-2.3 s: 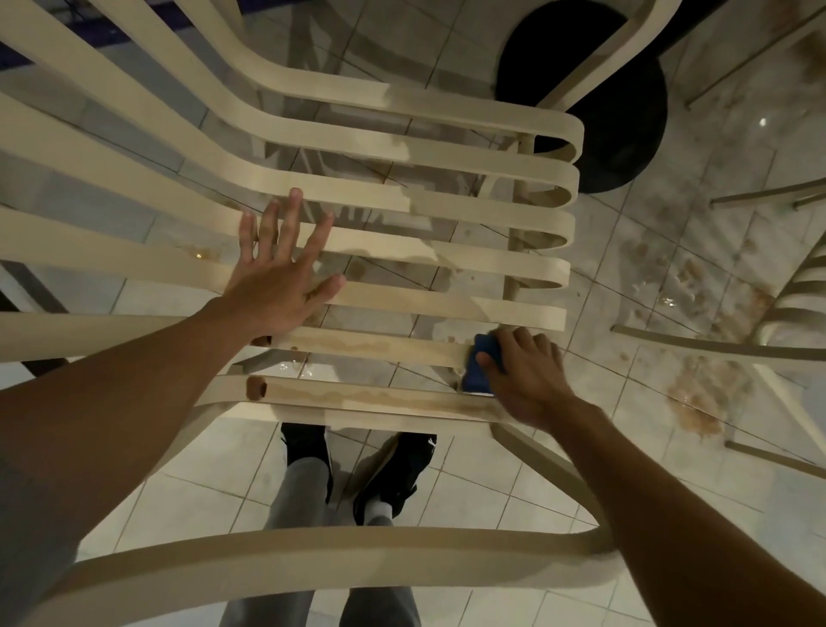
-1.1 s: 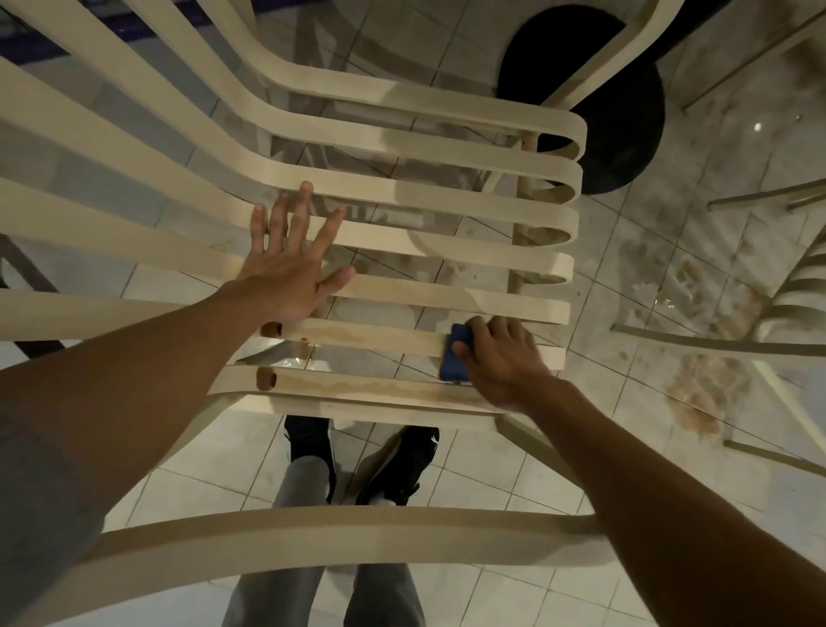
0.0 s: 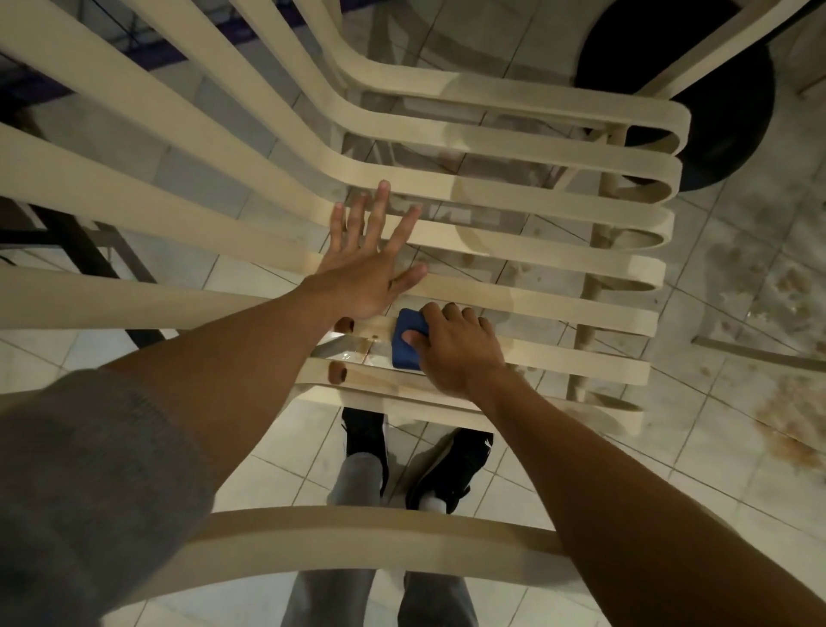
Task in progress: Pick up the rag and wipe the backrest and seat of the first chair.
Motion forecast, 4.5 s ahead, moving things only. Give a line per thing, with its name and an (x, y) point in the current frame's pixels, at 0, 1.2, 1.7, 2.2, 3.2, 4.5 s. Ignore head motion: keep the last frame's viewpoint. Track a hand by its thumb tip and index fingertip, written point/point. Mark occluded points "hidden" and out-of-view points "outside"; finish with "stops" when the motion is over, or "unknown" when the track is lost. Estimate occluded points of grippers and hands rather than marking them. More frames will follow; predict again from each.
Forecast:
blue rag: (410, 339) (416, 334) (356, 307) (391, 316) (363, 326) (396, 307)
left hand: (425, 263)/(412, 201) (385, 316)/(395, 306) (368, 319)/(369, 315) (370, 323)/(372, 306) (406, 333)/(401, 313) (376, 320)/(368, 303)
right hand: (410, 329)/(426, 322) (513, 328)/(508, 301) (498, 337)/(494, 294) (501, 338)/(495, 294) (556, 354)/(532, 296) (557, 353)/(532, 297)

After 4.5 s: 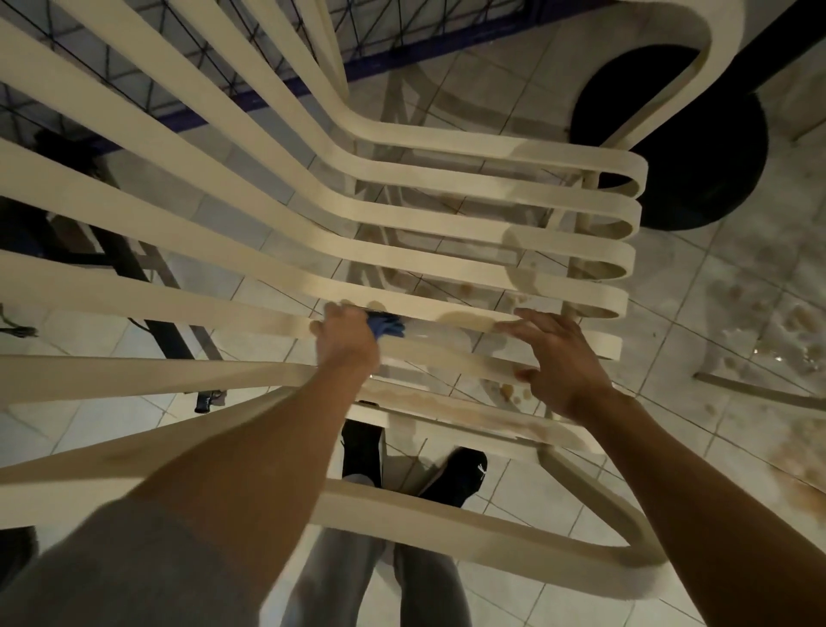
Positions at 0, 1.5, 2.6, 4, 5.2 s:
blue rag: (381, 324) (594, 389) (583, 440) (515, 433) (566, 444)
left hand: (362, 335)/(357, 319) (445, 358)/(455, 300) stops
right hand: (523, 370)/(499, 318) (600, 391)/(593, 367) (584, 444)/(575, 410) (515, 417)/(513, 416) (564, 432)/(559, 434)

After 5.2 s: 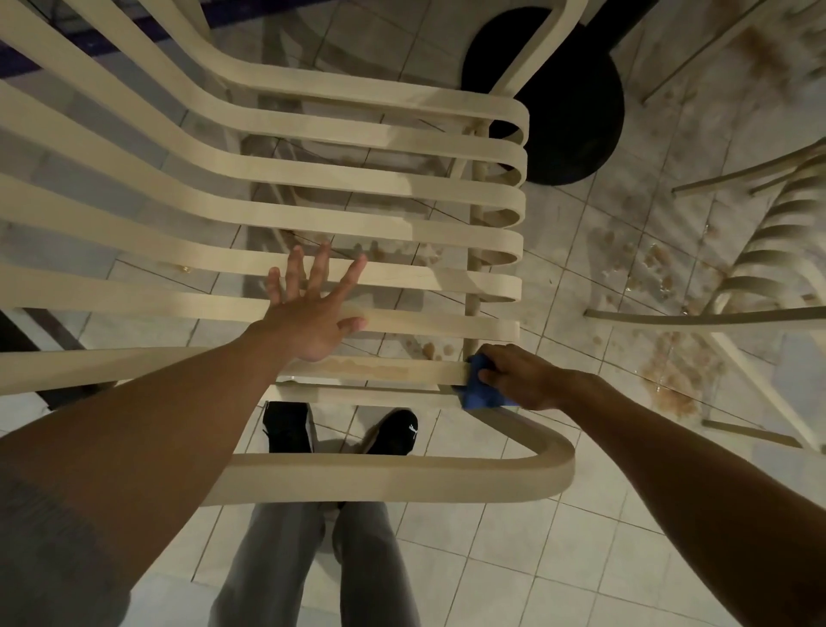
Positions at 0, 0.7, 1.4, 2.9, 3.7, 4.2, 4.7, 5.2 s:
blue rag: (483, 383) (434, 380) (357, 377) (292, 373) (337, 369) (241, 366) (277, 369) (292, 370)
left hand: (363, 319)/(363, 258) (358, 316)/(355, 252) (301, 318)/(278, 233) (299, 311)/(280, 229) (311, 356)/(323, 339) (224, 369)/(244, 348) (255, 374)/(285, 356) (278, 374)/(299, 362)
right hand: (480, 372)/(476, 375) (424, 372)/(428, 367) (347, 365)/(360, 361) (279, 365)/(299, 358) (372, 344)/(362, 305) (380, 346)/(362, 297) (371, 353)/(361, 294) (377, 364)/(358, 295)

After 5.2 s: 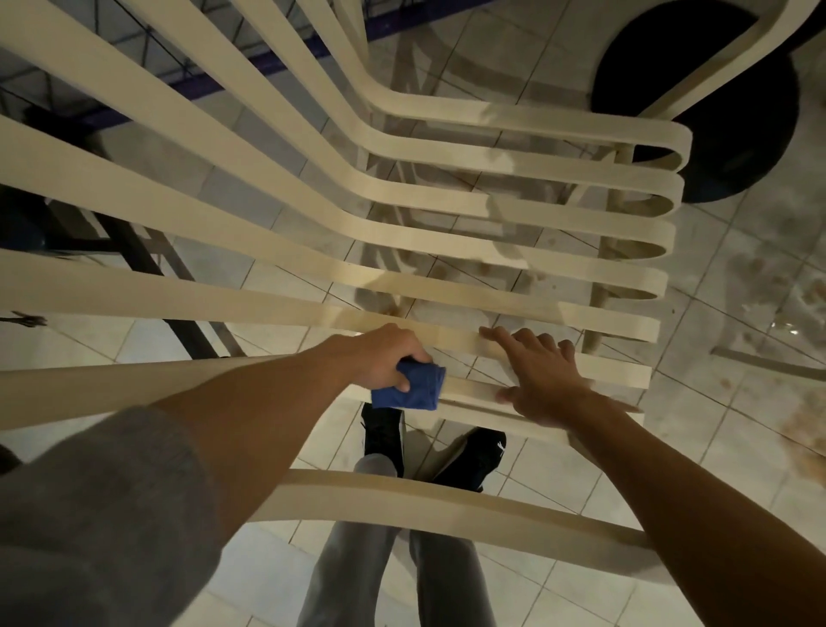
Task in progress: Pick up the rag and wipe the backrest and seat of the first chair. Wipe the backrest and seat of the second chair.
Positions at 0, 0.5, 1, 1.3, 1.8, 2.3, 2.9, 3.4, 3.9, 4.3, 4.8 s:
blue rag: (413, 385) (370, 379) (359, 375) (402, 386) (604, 426) (471, 397) (516, 398) outside hidden hidden hidden
left hand: (401, 388)/(418, 378) (359, 376)/(370, 371) (355, 376)/(371, 368) (397, 385)/(406, 376) (595, 426)/(598, 414) (465, 399)/(478, 379) (498, 400)/(539, 369) unknown
right hand: (494, 391)/(483, 322) (493, 389)/(483, 321) (493, 388)/(484, 322) (509, 389)/(486, 324) (679, 415)/(647, 382) (600, 422)/(586, 397) (600, 449)/(611, 377) outside unknown

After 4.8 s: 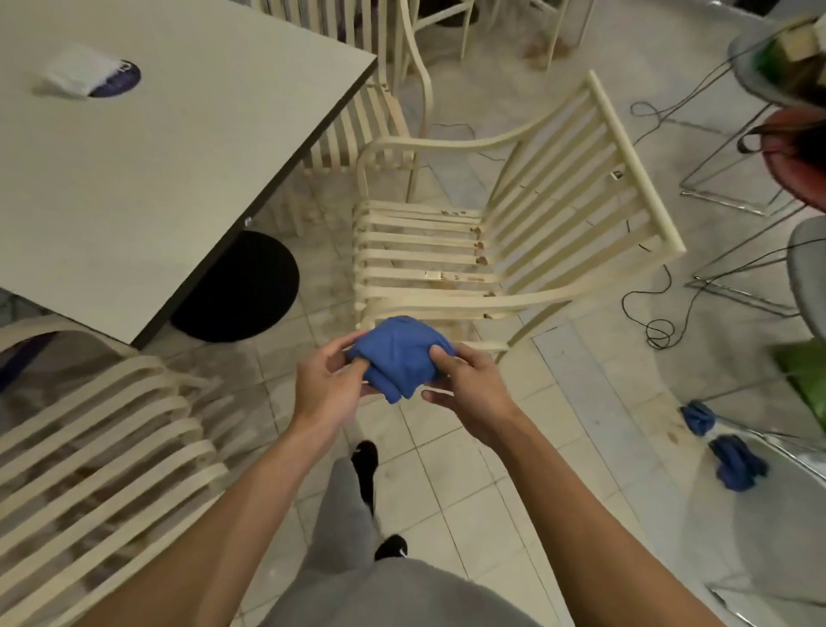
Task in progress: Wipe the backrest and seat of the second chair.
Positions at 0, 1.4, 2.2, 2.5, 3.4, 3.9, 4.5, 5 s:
blue rag: (399, 356) (482, 167) (466, 206) (468, 210) (457, 215) (448, 211) (458, 212) (450, 210)
left hand: (365, 359)/(371, 333) (469, 157)/(469, 153) (431, 138)/(411, 162) (432, 134)/(409, 156) (434, 131)/(411, 149) stops
right hand: (433, 348)/(422, 351) (480, 158)/(483, 157) (471, 212)/(464, 201) (468, 210)/(467, 209) (456, 211)/(449, 208) (453, 211)/(444, 205) (463, 210)/(452, 206) (450, 210)/(444, 204)

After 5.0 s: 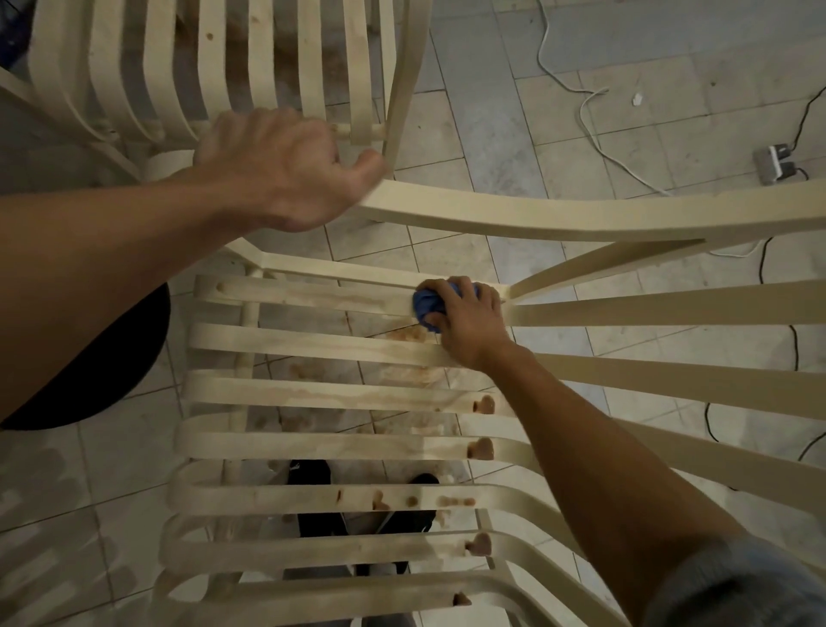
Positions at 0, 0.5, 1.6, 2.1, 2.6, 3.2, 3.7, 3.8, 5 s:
blue rag: (436, 305) (395, 291) (456, 302) (353, 296) (456, 302) (351, 289) (344, 288) (334, 286) (423, 299)
left hand: (388, 145)/(309, 190) (386, 144)/(307, 192) (379, 141)/(308, 189) (368, 139)/(307, 187) (328, 140)/(290, 194) (237, 118)/(201, 182) (231, 122)/(193, 185) (228, 122)/(198, 186) (220, 114)/(195, 183)
right hand: (434, 310)/(425, 283) (383, 312)/(377, 281) (448, 299)/(444, 286) (357, 303)/(356, 276) (444, 303)/(442, 286) (333, 294)/(333, 274) (335, 298)/(330, 275) (321, 294)/(317, 273) (409, 303)/(412, 285)

